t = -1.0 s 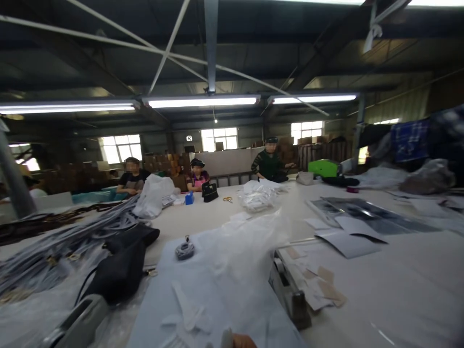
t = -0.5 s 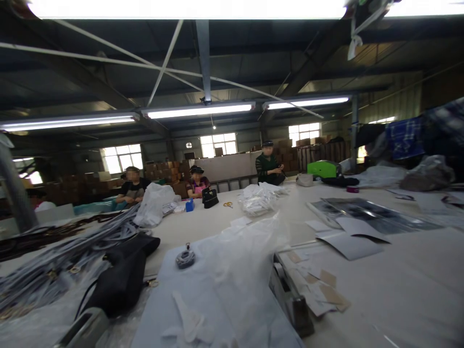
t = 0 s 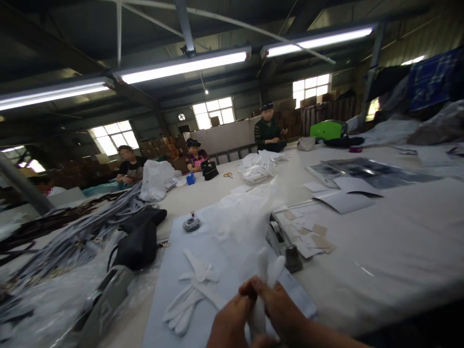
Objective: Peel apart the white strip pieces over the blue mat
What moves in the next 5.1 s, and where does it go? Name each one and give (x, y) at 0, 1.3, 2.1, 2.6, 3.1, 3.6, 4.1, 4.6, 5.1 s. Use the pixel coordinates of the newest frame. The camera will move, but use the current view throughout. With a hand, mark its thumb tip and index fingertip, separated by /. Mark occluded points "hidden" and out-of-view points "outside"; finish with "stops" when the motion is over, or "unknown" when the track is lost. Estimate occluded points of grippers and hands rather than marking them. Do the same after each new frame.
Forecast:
translucent plastic bag: (243, 217) (253, 222) (251, 218) stops
white serrated strip: hidden hidden (208, 283) (200, 274) (230, 293) (235, 308) (229, 315) (201, 343) outside
white serrated strip: hidden hidden hidden (192, 276) (219, 300) (225, 319) (219, 322) outside outside
left hand: (262, 311)/(257, 296) (227, 258)/(230, 262) (197, 260)/(194, 264) (200, 274)/(206, 284) (225, 298)/(238, 311) (229, 312)/(231, 325) (216, 311)/(215, 325) (179, 344)/outside outside

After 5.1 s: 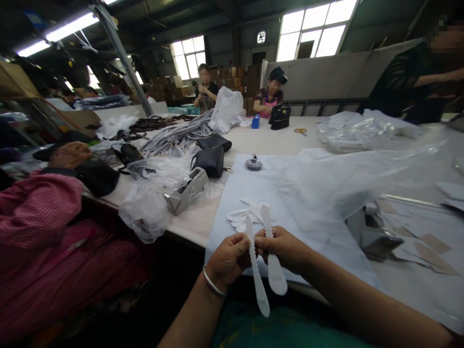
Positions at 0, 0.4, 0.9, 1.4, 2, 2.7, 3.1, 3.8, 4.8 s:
white serrated strip: (271, 247) (269, 246) (272, 245) (280, 247) (279, 240) (282, 249) (297, 245) (291, 242) (295, 243)
white serrated strip: (255, 263) (253, 262) (257, 264) (265, 263) (261, 241) (262, 262) (246, 237) (266, 253) (280, 277)
left hand: (250, 239)/(255, 245) (251, 238)/(255, 244) (254, 239)/(257, 245) (262, 239)/(261, 247) (265, 242)/(263, 236) (266, 240)/(266, 241) (244, 227)/(243, 232) (273, 235)/(271, 239) (280, 243)/(276, 248)
right hand: (253, 240)/(260, 253) (252, 241)/(258, 253) (257, 241)/(263, 252) (264, 242)/(269, 252) (267, 238)/(262, 243) (267, 242)/(270, 248) (285, 229)/(289, 235) (275, 233)/(274, 240) (278, 238)/(286, 250)

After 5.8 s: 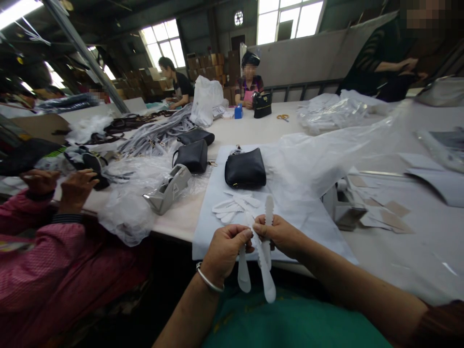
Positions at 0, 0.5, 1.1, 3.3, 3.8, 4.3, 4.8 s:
translucent plastic bag: (321, 162) (321, 162) (321, 162) (321, 162) (331, 155) (337, 152) (318, 158)
white serrated strip: (268, 228) (269, 229) (266, 233) hidden (310, 203) (325, 203) (305, 223)
white serrated strip: (255, 262) (255, 262) (254, 249) (359, 204) hidden hidden hidden
left hand: (255, 231)/(252, 236) (256, 231)/(253, 237) (248, 230)/(249, 236) (381, 189)/(377, 191) unknown
right hand: (251, 225)/(262, 235) (252, 227)/(262, 235) (252, 231)/(250, 236) unknown

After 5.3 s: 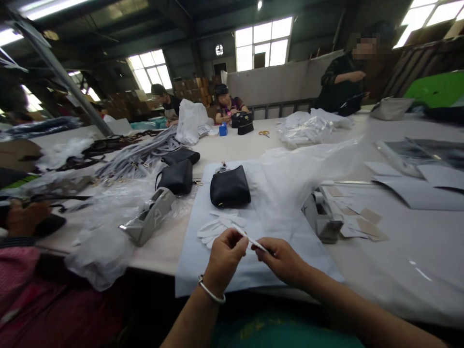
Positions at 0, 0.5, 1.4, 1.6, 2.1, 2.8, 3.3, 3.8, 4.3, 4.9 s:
translucent plastic bag: (294, 177) (294, 177) (294, 177) (294, 177) (294, 177) (294, 177) (294, 177) (294, 177) (294, 177) (305, 161)
white serrated strip: (252, 243) (246, 264) (242, 247) (243, 245) (251, 262) (264, 244) (270, 240) (273, 241) (285, 241) (360, 205)
left hand: (251, 243)/(248, 243) (241, 279)/(254, 301) (242, 251)/(250, 265) (245, 251)/(255, 260) (249, 266)/(256, 258) (257, 250)/(267, 240) (273, 258)/(273, 263) (271, 253)/(273, 264) (274, 257)/(285, 252) (294, 196)/(290, 180)
right hand: (258, 252)/(256, 258) (252, 240)/(244, 233) (252, 267)/(238, 246) (250, 269)/(235, 246) (252, 263)/(241, 256) (280, 245)/(266, 243) (277, 245)/(281, 252) (282, 255)/(277, 256) (278, 248)/(272, 253) (345, 198)/(327, 201)

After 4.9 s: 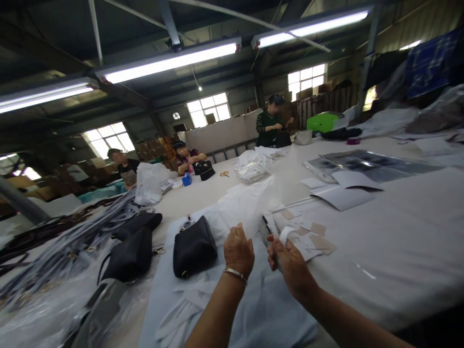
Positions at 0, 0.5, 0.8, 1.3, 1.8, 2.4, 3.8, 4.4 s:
translucent plastic bag: (245, 205) (243, 212) (241, 216) (237, 225) stops
bunch of white paddle-shaped strips: (194, 298) (194, 298) (194, 298) (194, 298) (180, 301) (200, 305) (230, 312) (223, 332)
left hand: (248, 241)/(241, 225) (227, 230)/(230, 233) (227, 277)/(230, 274) (182, 343)/(176, 335) (151, 340)/(161, 327) (180, 307)/(178, 316) (224, 342)/outside outside
right hand: (274, 236)/(269, 239) (232, 220)/(233, 225) unknown

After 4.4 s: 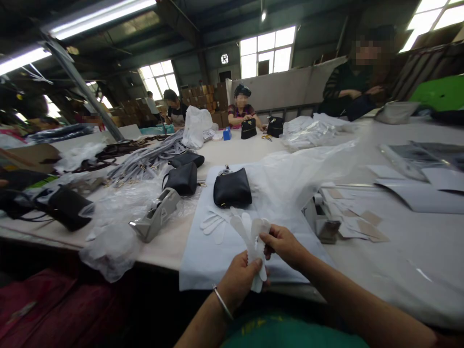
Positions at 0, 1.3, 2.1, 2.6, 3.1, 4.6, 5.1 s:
bunch of white paddle-shaped strips: (254, 246) (267, 247) (261, 223) (261, 233) (262, 236) (265, 249) (266, 250)
bunch of white paddle-shaped strips: (214, 223) (214, 223) (221, 212) (223, 223) (240, 216) (236, 237) (237, 236)
left hand: (265, 260)/(265, 260) (260, 254)/(259, 247) (212, 220)/(213, 217) (212, 230)/(214, 228) (248, 223)/(244, 227) (248, 238)/(247, 243) (249, 237)/(247, 240)
right hand: (258, 236)/(260, 240) (257, 228)/(256, 238) (254, 224)/(253, 226) (253, 224)/(253, 229) (247, 230)/(253, 234) (250, 246)/(247, 247) (249, 244)/(252, 250)

